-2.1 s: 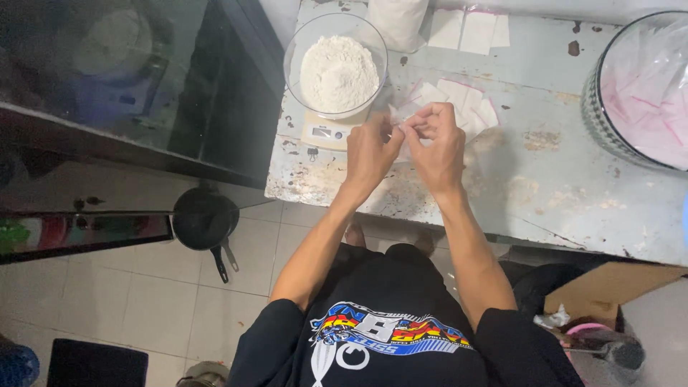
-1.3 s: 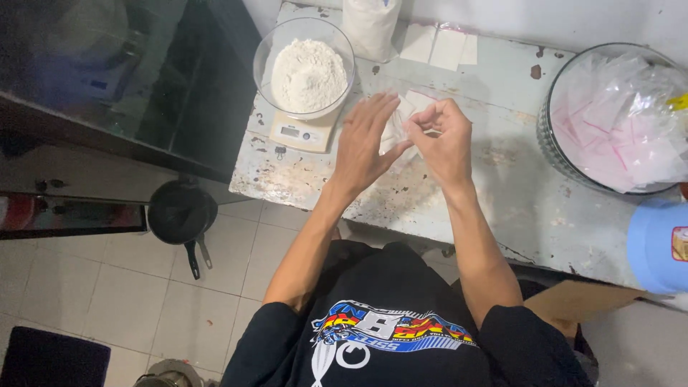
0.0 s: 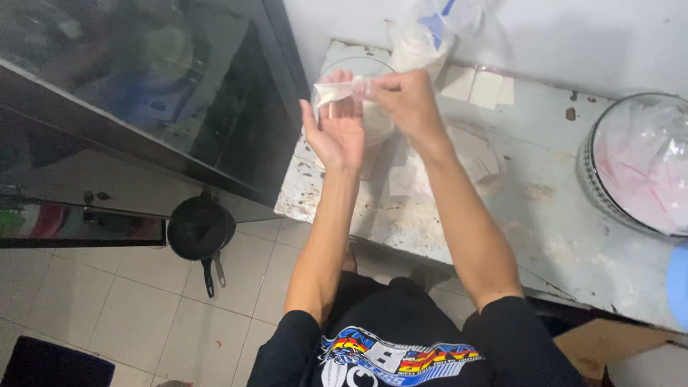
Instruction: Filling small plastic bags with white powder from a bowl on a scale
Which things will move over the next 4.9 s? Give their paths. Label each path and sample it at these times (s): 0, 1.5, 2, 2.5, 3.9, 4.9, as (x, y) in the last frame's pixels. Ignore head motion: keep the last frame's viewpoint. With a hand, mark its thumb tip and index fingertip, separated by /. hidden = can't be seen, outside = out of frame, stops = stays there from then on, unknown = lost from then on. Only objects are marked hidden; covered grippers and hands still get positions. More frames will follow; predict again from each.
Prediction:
small zip bag of white powder: (341, 91) (351, 80) (354, 80) (351, 81) (584, 128) outside
left hand: (303, 99)/(330, 80) (319, 82)/(329, 60) (349, 101)/(328, 68) (346, 98)/(312, 62) (562, 141)/(560, 140) (554, 179)/(549, 173)
right hand: (353, 88)/(357, 91) (369, 83)/(369, 80) (367, 86)/(368, 83) (364, 88)/(366, 86) (578, 157)/(573, 153) (676, 190)/(662, 176)

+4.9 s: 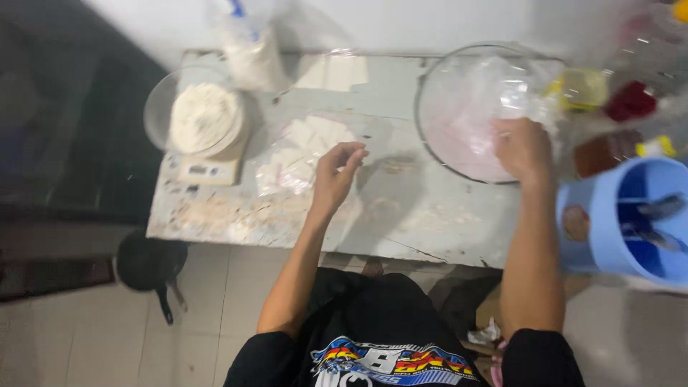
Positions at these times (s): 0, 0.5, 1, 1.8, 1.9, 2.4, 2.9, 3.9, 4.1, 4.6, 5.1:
small zip bag of white powder: (514, 103) (512, 97) (495, 103) hidden hidden hidden hidden hidden hidden hidden hidden
small zip bag of white powder: hidden hidden hidden (320, 121) (326, 126) (323, 160) (299, 160) (286, 163) (288, 158) (289, 156) (295, 153)
left hand: (363, 151)/(364, 146) (286, 144)/(291, 133) (301, 127)/(300, 124) (312, 120)/(320, 116) (318, 126)/(329, 125) (317, 151)/(299, 131) (303, 169)/(302, 158) (288, 168)/(292, 161) (291, 157)/(295, 151) (291, 147)/(295, 146) (296, 155)/(296, 142)
right hand: (503, 136)/(491, 125) (506, 137)/(491, 118) (487, 148)/(471, 115) (344, 150)/(344, 144) (321, 161)/(327, 155) (334, 160)/(336, 161) (302, 152)/(307, 158) (288, 151)/(291, 158) (289, 140)/(291, 148) (292, 141)/(295, 151) (297, 146)/(299, 147)

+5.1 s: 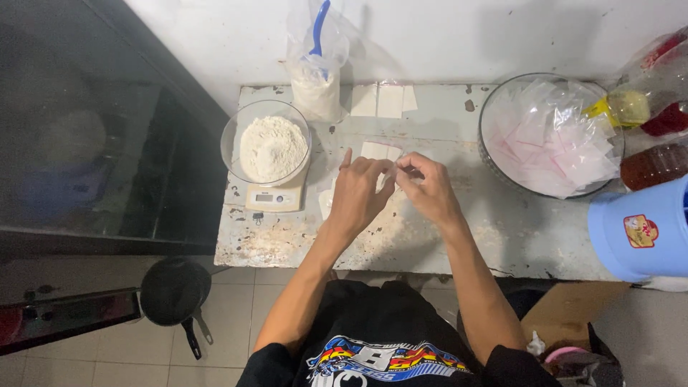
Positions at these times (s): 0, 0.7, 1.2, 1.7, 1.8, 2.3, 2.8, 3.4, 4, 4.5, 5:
small zip bag of white powder: (390, 177) (386, 181) (384, 182) (378, 183) (369, 180) (331, 188) (295, 188) (273, 176) (232, 128) (218, 132) (229, 135)
left hand: (390, 180)/(392, 167) (382, 183)/(378, 187) (381, 180)/(379, 181) (375, 180)/(368, 179) (369, 193)/(362, 159) (344, 198)/(334, 170) (315, 193)/(305, 167) (293, 183)/(277, 151) (198, 142)/(219, 136) (163, 113)/(211, 111) (169, 102)/(236, 118)
right hand: (393, 171)/(392, 172) (392, 180)/(394, 180) (386, 178)/(389, 170) (384, 178)/(390, 181) (378, 176)/(386, 175) (336, 181)/(340, 171) (302, 186)/(293, 180) (276, 178)/(272, 169) (244, 128)/(255, 128) (256, 135)/(250, 131) (251, 145)/(254, 148)

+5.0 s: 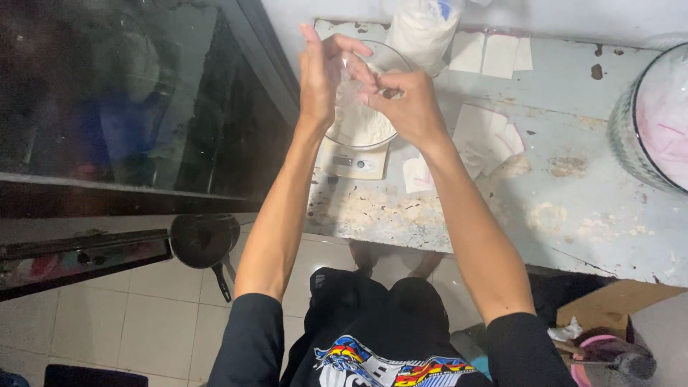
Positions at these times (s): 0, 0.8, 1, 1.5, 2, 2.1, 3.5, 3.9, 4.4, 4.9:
small zip bag of white powder: (350, 82) (352, 70) (351, 70) (348, 72) (347, 72) (343, 71) (344, 64) (353, 70) (356, 55) (421, 63)
left hand: (305, 28)/(371, 59) (350, 103)/(341, 66) (345, 105)/(342, 73) (317, 93)/(314, 70) (339, 92)/(336, 80) (336, 92)/(331, 81) (342, 72)/(320, 40) (349, 33)/(351, 28) (355, 84)/(361, 83) (390, 91)/(394, 88)
right hand: (363, 96)/(366, 100) (367, 84)/(366, 77) (368, 85)/(367, 78) (367, 85)/(365, 82) (365, 92)/(365, 90) (368, 90)/(366, 89) (368, 87)/(366, 88) (375, 92)/(372, 95) (383, 78)/(382, 87) (418, 84)/(417, 82)

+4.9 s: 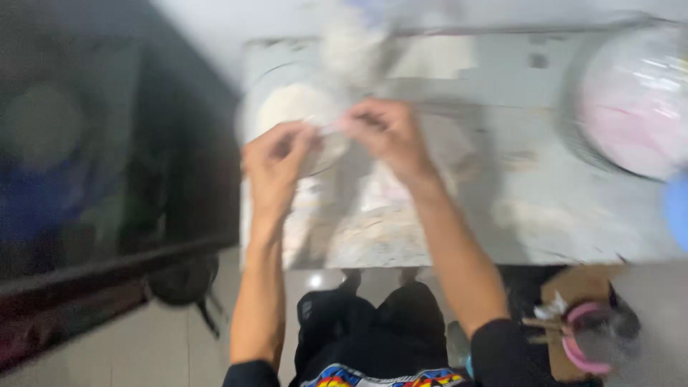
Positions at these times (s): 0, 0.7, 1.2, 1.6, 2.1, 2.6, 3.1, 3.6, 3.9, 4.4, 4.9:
small zip bag of white powder: (328, 108) outside outside outside outside outside hidden hidden hidden hidden hidden
left hand: (313, 131)/(317, 127) (686, 134)/(672, 141) (631, 113)/(627, 117) (633, 98)/(627, 77) (658, 74)/(669, 59) (642, 74)/outside outside (442, 120)/(436, 109) (396, 166)/(392, 149) (401, 170)/(401, 159) (405, 178)/(403, 173)
right hand: (342, 118)/(341, 115) outside outside outside outside outside outside (545, 157)/(542, 151) (444, 165)/(446, 146) (428, 176)/(448, 148) (437, 174)/(440, 161)

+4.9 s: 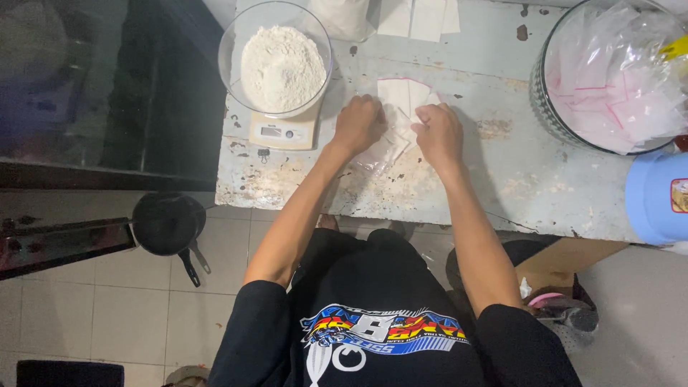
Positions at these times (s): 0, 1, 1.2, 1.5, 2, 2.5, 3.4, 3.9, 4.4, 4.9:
small zip bag of white powder: hidden (424, 112) (431, 109) (419, 108) (415, 110) (417, 114) (423, 87) (454, 76) (509, 90) (558, 105)
left hand: (382, 128)/(381, 123) (419, 120)/(413, 92) (431, 111)/(429, 106) (420, 102)/(420, 98) (412, 95)/(404, 92) (420, 100)/(415, 100) (411, 82)/(404, 93) (470, 91)/(465, 36) (515, 90)/(525, 55) (557, 104)/(566, 78)
right hand: (413, 127)/(418, 115) (419, 120)/(429, 96) (439, 97)/(440, 87) (443, 93)/(442, 93) (428, 105)/(428, 100) (419, 108)/(421, 103) (442, 70)/(440, 78) (471, 67)/(469, 76) (531, 78)/(534, 90) (586, 96)/(588, 99)

